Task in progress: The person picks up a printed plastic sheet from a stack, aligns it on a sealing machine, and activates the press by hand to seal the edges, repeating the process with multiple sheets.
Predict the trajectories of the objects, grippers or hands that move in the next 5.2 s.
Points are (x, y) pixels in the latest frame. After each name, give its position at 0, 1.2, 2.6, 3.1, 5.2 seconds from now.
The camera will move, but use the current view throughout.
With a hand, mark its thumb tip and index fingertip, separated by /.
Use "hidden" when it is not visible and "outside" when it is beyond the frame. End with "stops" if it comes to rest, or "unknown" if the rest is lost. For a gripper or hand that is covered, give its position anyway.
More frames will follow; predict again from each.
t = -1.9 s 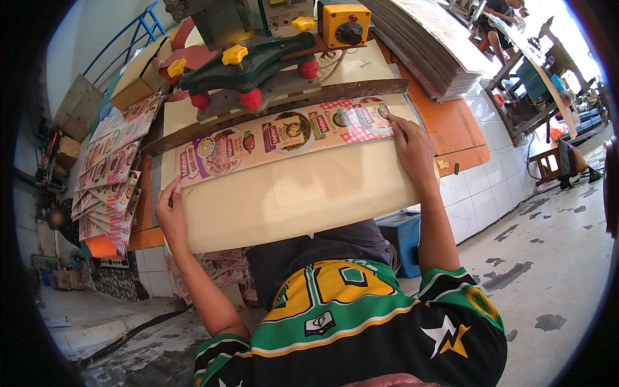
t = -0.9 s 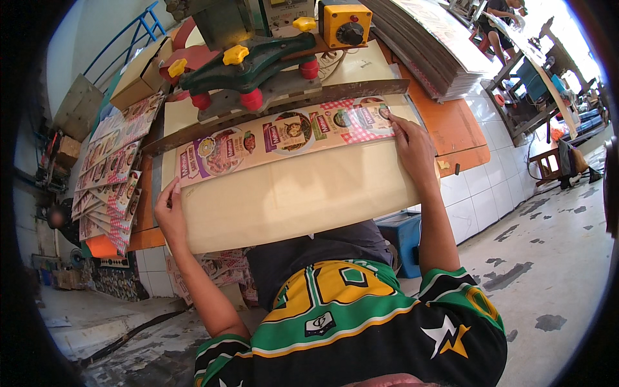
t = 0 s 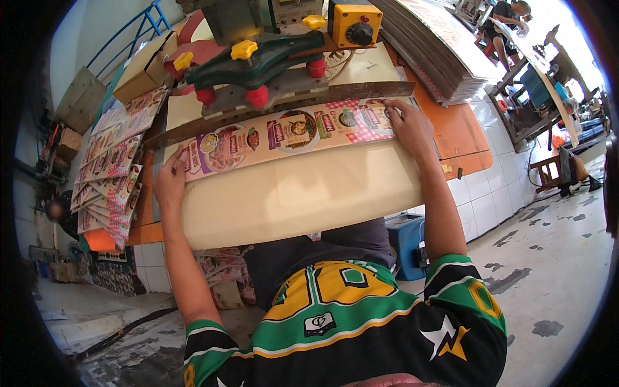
printed plastic sheet with food pictures: (288, 134) (285, 136) (310, 220) (307, 227) (457, 198)
left hand: (181, 159)/(180, 145) (179, 154)/(174, 147) (199, 213)/(196, 201) (323, 175)/(316, 163) (91, 293)/(94, 296)
right hand: (391, 109)/(389, 104) (394, 110)/(391, 100) (380, 171)/(374, 170) (356, 193)/(352, 187) (543, 161)/(535, 149)

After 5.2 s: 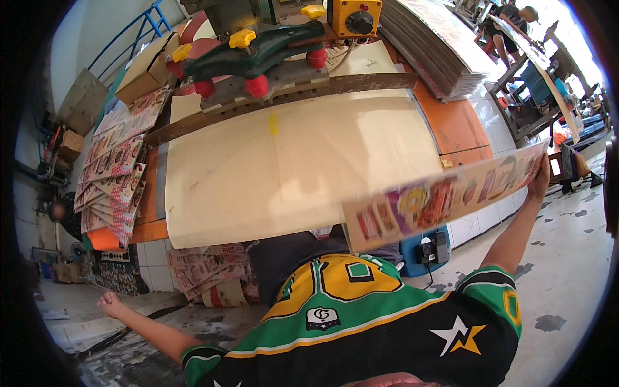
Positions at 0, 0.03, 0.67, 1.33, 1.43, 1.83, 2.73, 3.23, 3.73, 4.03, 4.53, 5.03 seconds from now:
printed plastic sheet with food pictures: (459, 193) (459, 186) (410, 158) (242, 202) (232, 202) (122, 133) hidden hidden hidden hidden hidden hidden
printed plastic sheet with food pictures: hidden hidden hidden hidden hidden hidden (443, 19) (443, 19) (465, 32) (495, 61) (401, 163) (325, 186)
left hand: (95, 291)/(98, 294) (94, 293)/(97, 296) (185, 289)/(183, 270) (265, 244)/(246, 216) (237, 236)/(222, 214) (94, 165)/(97, 156) (100, 174)/(98, 160) (232, 196)/(225, 169) (231, 194)/(226, 169) (231, 195)/(225, 170) (169, 204)/(201, 176) (152, 192)/(163, 187)
right hand: (545, 156)/(537, 144) (546, 158)/(538, 146) (511, 152)/(505, 142) (389, 182)/(372, 167) (377, 197)/(359, 189) (383, 194)/(371, 194) (499, 93)/(496, 85) (493, 68)/(491, 70) (537, 101)/(532, 93) (570, 159)/(568, 150) (540, 159)/(533, 144) (476, 126)/(456, 115)

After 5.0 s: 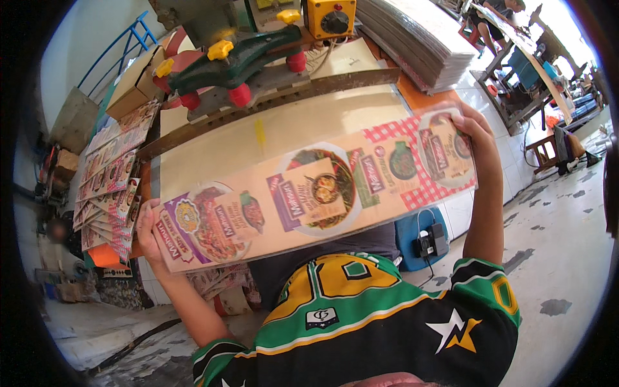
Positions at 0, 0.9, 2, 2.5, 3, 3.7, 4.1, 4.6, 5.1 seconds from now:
printed plastic sheet with food pictures: (314, 189) (295, 179) (280, 145) (277, 136) stops
left hand: (147, 208)/(157, 202) (142, 205)/(152, 201) (173, 177)/(172, 166) (172, 167)/(171, 163) (174, 163)/(173, 159) (176, 164)/(175, 159) (173, 164)/(172, 159) (173, 164)/(172, 160) (173, 178)/(173, 172)
right hand: (461, 116)/(440, 107) (416, 102)/(407, 108) (381, 111)/(381, 104) (374, 104)/(374, 101) (377, 103)/(377, 98) (377, 103)/(379, 98) (376, 104)/(377, 100) (375, 104)/(376, 101) (380, 109)/(377, 103)

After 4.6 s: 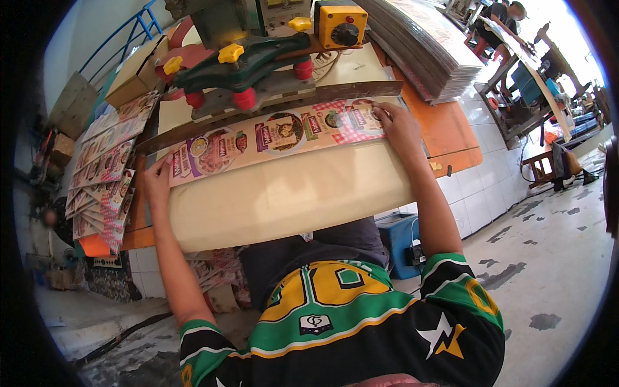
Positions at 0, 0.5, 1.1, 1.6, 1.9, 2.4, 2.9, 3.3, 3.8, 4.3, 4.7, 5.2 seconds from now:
left hand: (168, 157)/(168, 153) (168, 172)/(168, 166) (169, 185)/(169, 174) (169, 183)/(169, 174) (169, 184)/(169, 174) (169, 185)/(169, 174) (169, 183)/(169, 174) (170, 177)/(166, 167) (173, 162)/(172, 149) stops
right hand: (376, 110)/(377, 107) (381, 115)/(378, 110) (382, 121)/(380, 113) (383, 122)/(381, 114) (383, 121)/(381, 114) (383, 122)/(381, 113) (383, 121)/(381, 113) (383, 118)/(381, 112) (376, 110)/(376, 105) stops

